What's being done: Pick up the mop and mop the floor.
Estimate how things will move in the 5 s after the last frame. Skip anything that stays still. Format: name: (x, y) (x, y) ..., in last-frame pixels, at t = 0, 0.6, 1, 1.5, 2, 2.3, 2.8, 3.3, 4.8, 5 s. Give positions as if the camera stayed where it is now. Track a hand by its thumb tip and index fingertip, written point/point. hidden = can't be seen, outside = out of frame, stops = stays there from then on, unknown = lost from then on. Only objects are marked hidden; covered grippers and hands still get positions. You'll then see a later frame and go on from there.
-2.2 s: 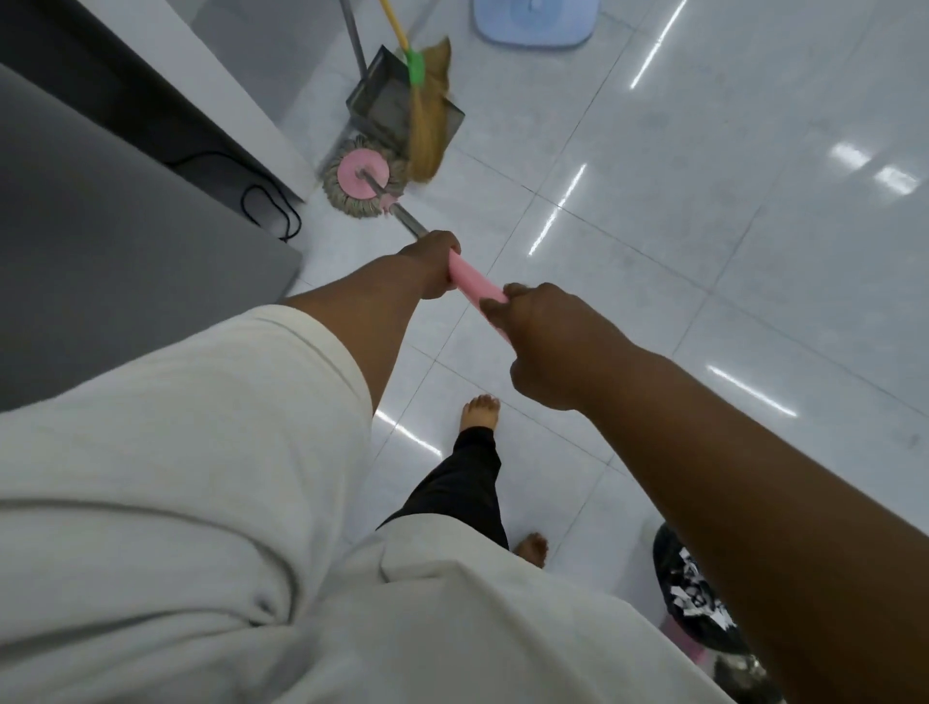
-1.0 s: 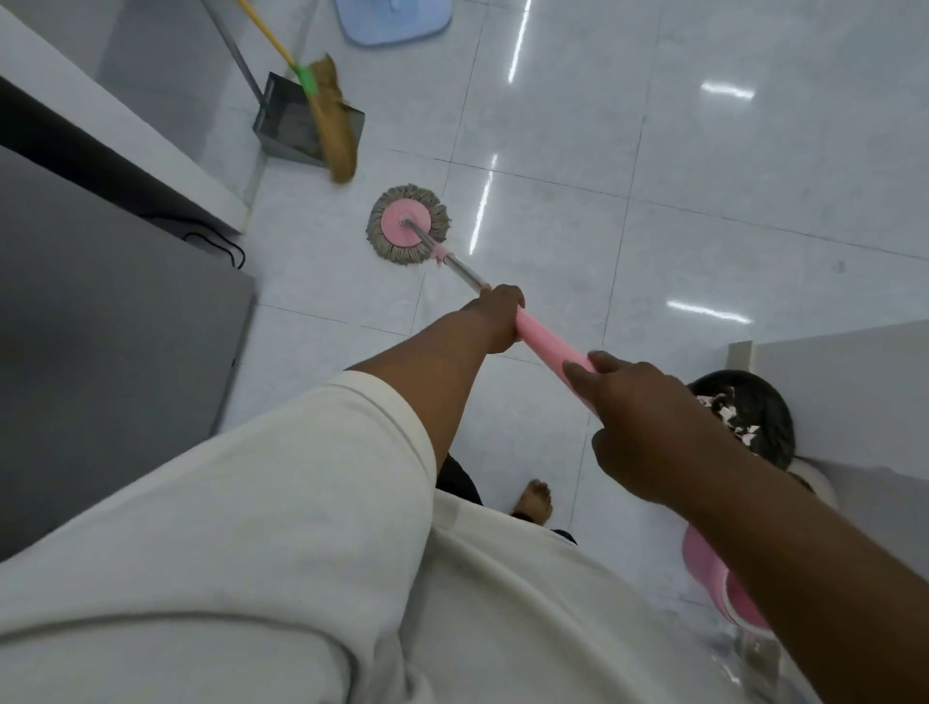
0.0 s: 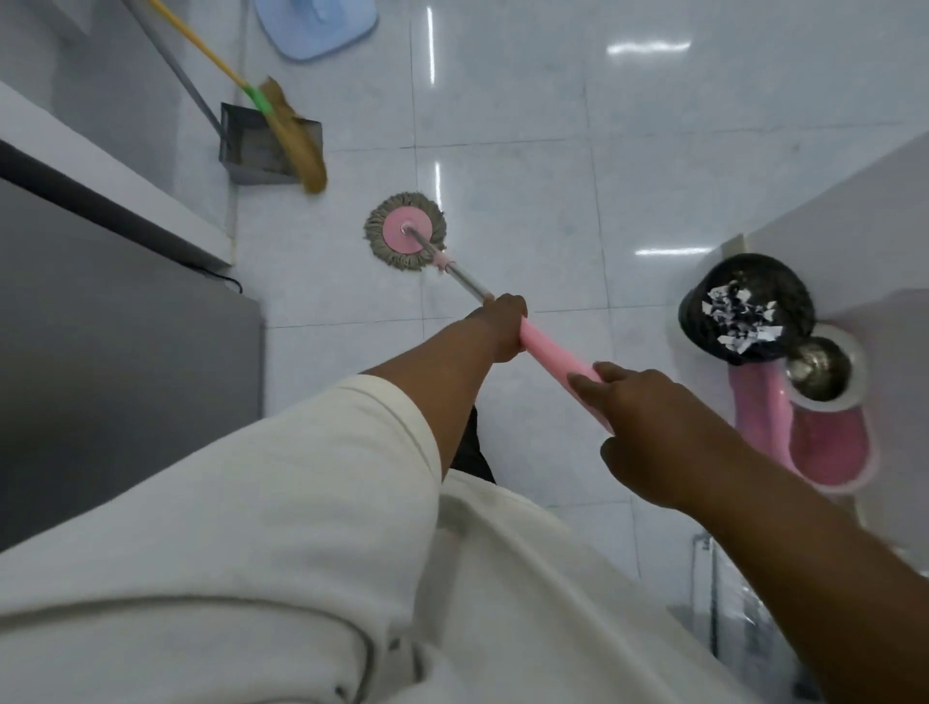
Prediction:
pink-handled spin mop: (470, 284) (510, 386) (445, 234) (435, 185) (504, 395) (515, 438) (494, 260) (495, 175) (582, 214) (577, 171)
left hand: (521, 343)/(519, 319) (556, 438)/(555, 408) (484, 298)/(490, 275) (471, 253)/(474, 232) (543, 457)/(546, 427) (556, 492)/(559, 458) (527, 331)/(531, 309) (518, 241)/(523, 221) (601, 291)/(602, 268) (583, 251)/(588, 230)
right hand: (613, 431)/(566, 362) (659, 603)/(612, 506) (528, 371)/(509, 317) (502, 304)/(495, 258) (611, 634)/(579, 544) (635, 702)/(596, 605) (570, 411)/(560, 355) (560, 290)/(553, 251) (679, 347)/(669, 306) (656, 280)/(646, 251)

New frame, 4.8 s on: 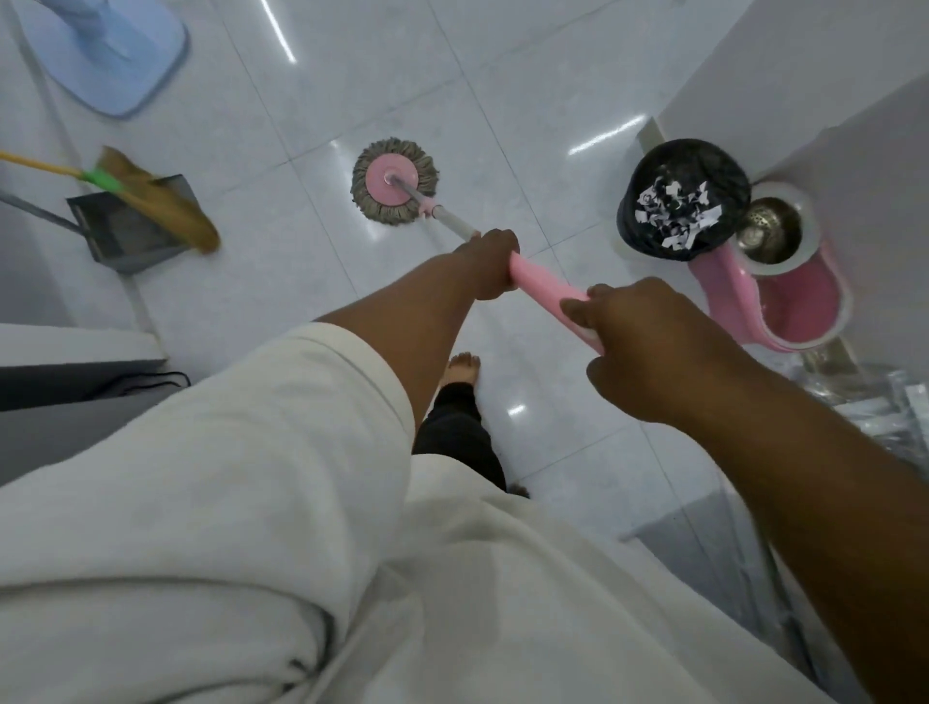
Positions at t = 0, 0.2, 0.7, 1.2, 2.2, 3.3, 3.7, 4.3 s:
pink-handled spin mop: (457, 225) (435, 177) (533, 298) (642, 440) (528, 110) (720, 346) (653, 159) (613, 108)
left hand: (515, 280)/(510, 253) (483, 244)/(480, 217) (559, 343)/(555, 312) (644, 464)/(639, 429) (540, 198)/(538, 174) (715, 399)/(706, 365) (654, 244)/(650, 216) (612, 201)/(611, 174)
right hand: (596, 355)/(573, 308) (550, 287)/(532, 253) (679, 459)/(642, 398) (827, 677)/(797, 630) (643, 215)/(626, 198) outside/(883, 494) (816, 278)/(783, 246) (728, 225)/(717, 197)

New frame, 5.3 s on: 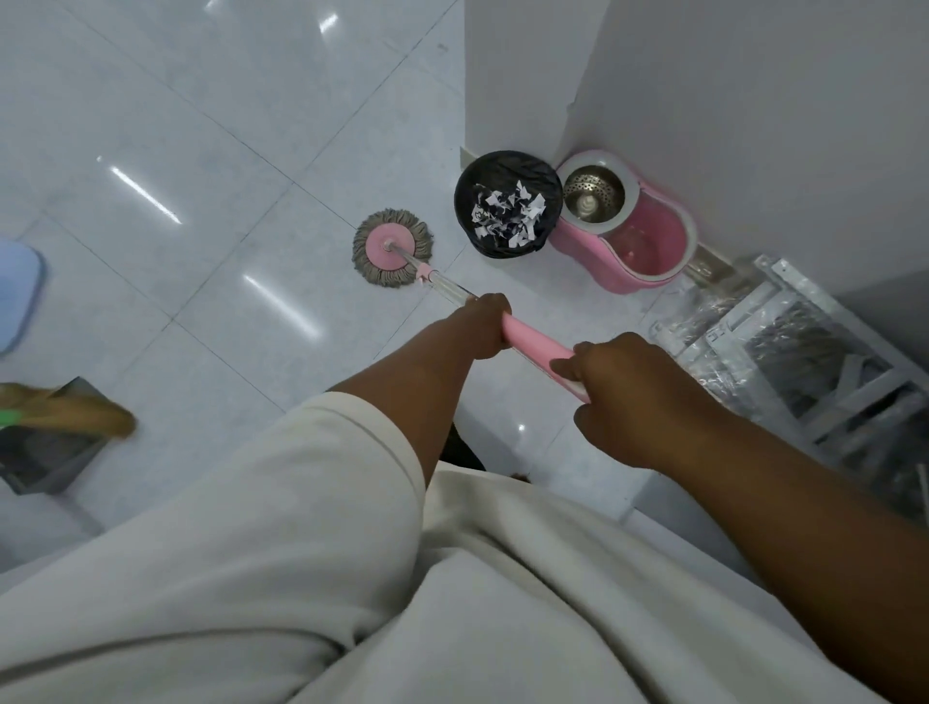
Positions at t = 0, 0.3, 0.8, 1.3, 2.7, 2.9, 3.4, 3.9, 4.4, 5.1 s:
pink-handled spin mop: (453, 289) (381, 174) (314, 115) (359, 289) (321, 69) (323, 103) (309, 298) (310, 227) (356, 53) (288, 220)
left hand: (510, 342)/(502, 316) (446, 241)/(442, 217) (373, 192)/(373, 170) (416, 354)/(419, 331) (368, 147)/(375, 128) (372, 182)/(381, 164) (371, 374)/(382, 349) (351, 301)/(370, 288) (391, 135)/(405, 126) (326, 301)/(341, 289)
right hand: (589, 402)/(575, 379) (481, 240)/(466, 216) (383, 174)/(371, 157) (419, 437)/(420, 407) (344, 153)/(344, 129) (350, 201)/(348, 169) (319, 495)/(317, 430) (293, 384)/(301, 338) (349, 141)/(358, 119) (238, 375)/(245, 343)

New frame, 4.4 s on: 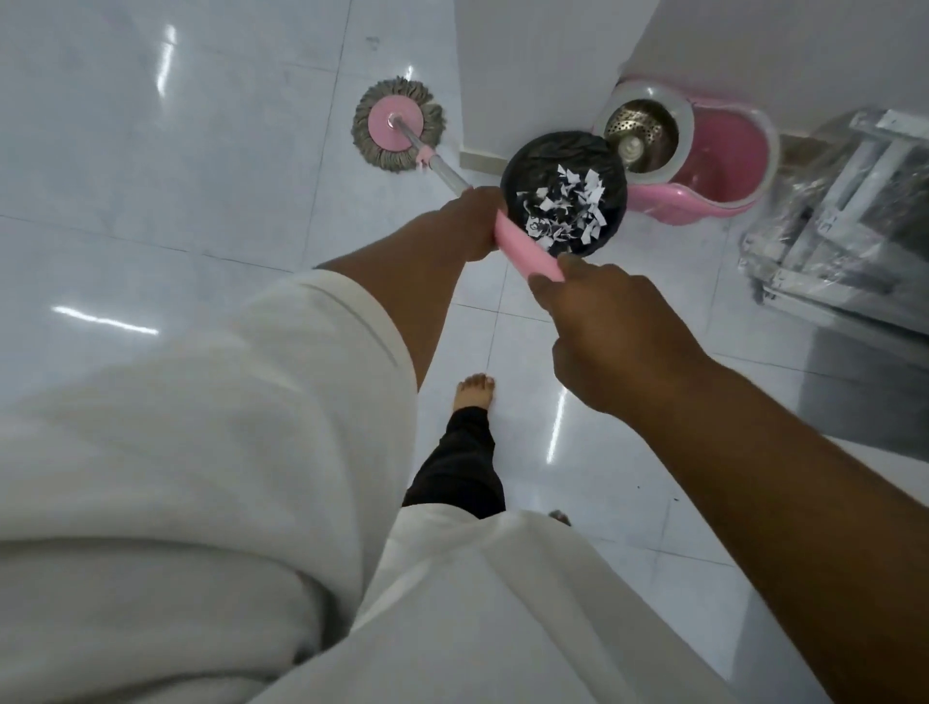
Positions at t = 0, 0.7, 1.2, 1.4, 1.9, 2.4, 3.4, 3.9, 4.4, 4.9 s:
pink-handled spin mop: (450, 177) (502, 438) outside (693, 694) (710, 503) (709, 662) (847, 525) (808, 541) outside (811, 654)
left hand: (495, 235)/(497, 211) (534, 467)/(537, 442) (656, 695)/(667, 673) (671, 681)/(673, 637) (677, 523)/(695, 496) (664, 656)/(685, 632) (790, 546)/(777, 518) (739, 558)/(750, 536) outside (717, 647)/(736, 638)
right hand: (564, 330)/(543, 287) (631, 699)/(596, 644) outside outside outside outside outside outside outside outside

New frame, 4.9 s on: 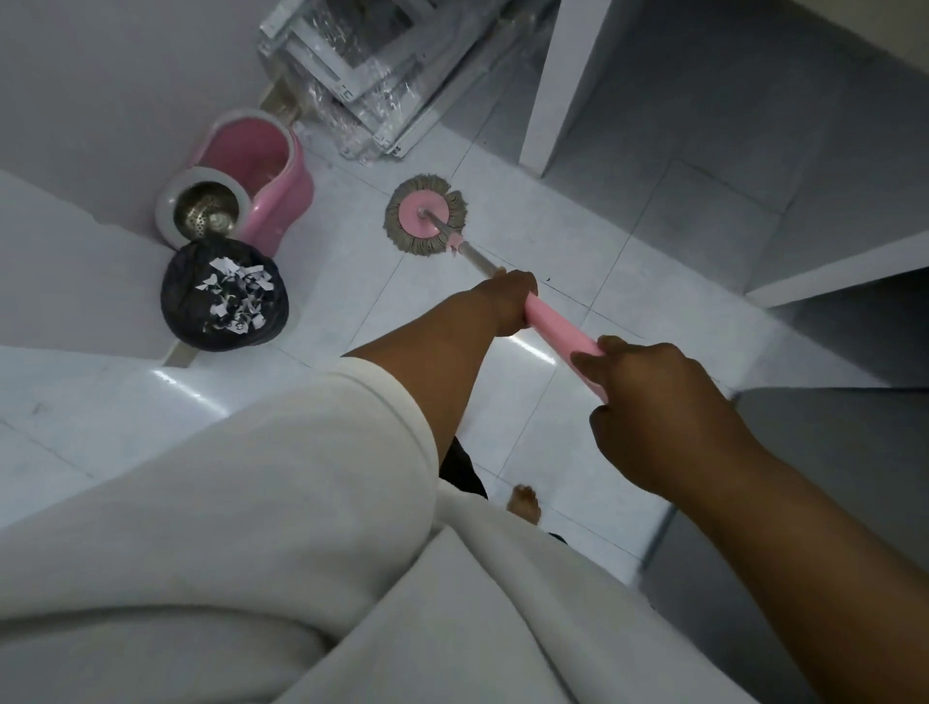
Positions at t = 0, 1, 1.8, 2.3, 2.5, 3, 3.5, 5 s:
pink-handled spin mop: (480, 261) (443, 435) (387, 222) (366, 218) (332, 279) (200, 462) (231, 292) outside
left hand: (524, 316)/(529, 297) (483, 472)/(487, 453) (435, 296)/(440, 280) (405, 289)/(402, 285) (371, 349)/(386, 337) (251, 505)/(286, 480) (269, 347)/(302, 337) (39, 632)/(74, 619)
right hand: (603, 400)/(578, 368) (493, 688)/(481, 641) (397, 376)/(401, 341) (338, 364)/(355, 318) (283, 447)/(305, 397) outside/(90, 661) (91, 457)/(138, 402) outside

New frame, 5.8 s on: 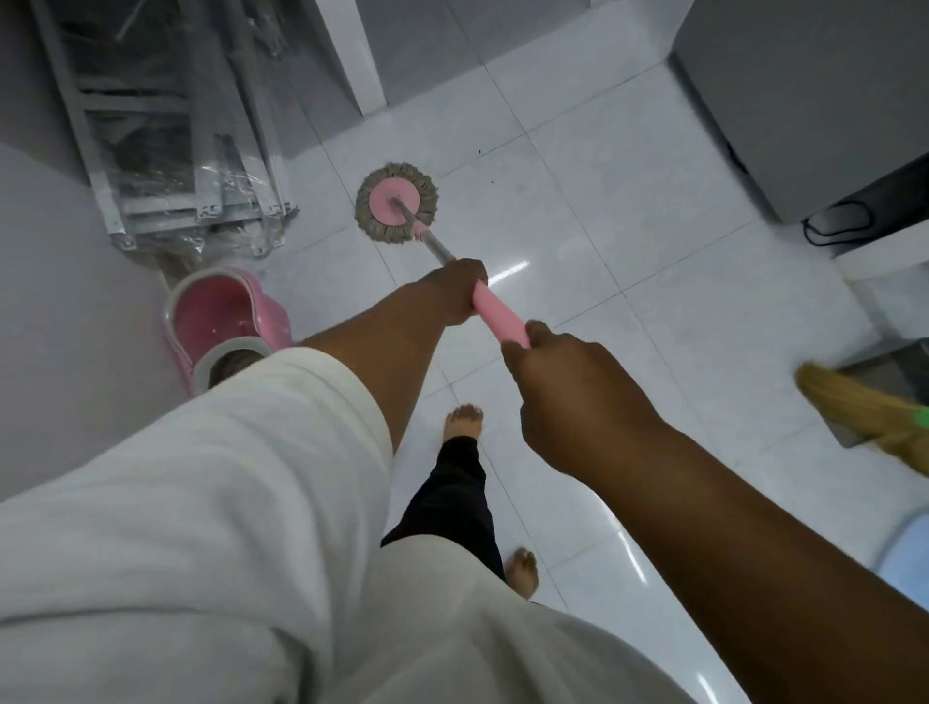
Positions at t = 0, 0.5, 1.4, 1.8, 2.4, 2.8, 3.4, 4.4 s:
pink-handled spin mop: (440, 250) (440, 224) (644, 491) (575, 257) (539, 167) (720, 402) (759, 433) (662, 116)
left hand: (474, 304)/(479, 289) (471, 271)/(469, 250) (668, 522)/(661, 492) (592, 317)/(587, 302) (543, 226)/(544, 211) (722, 445)/(711, 413) (754, 470)/(747, 437) (643, 194)/(639, 177)
right hand: (521, 384)/(510, 343) (535, 337)/(510, 290) outside (745, 407)/(701, 344) (654, 272)/(626, 197) outside outside (817, 207)/(784, 167)

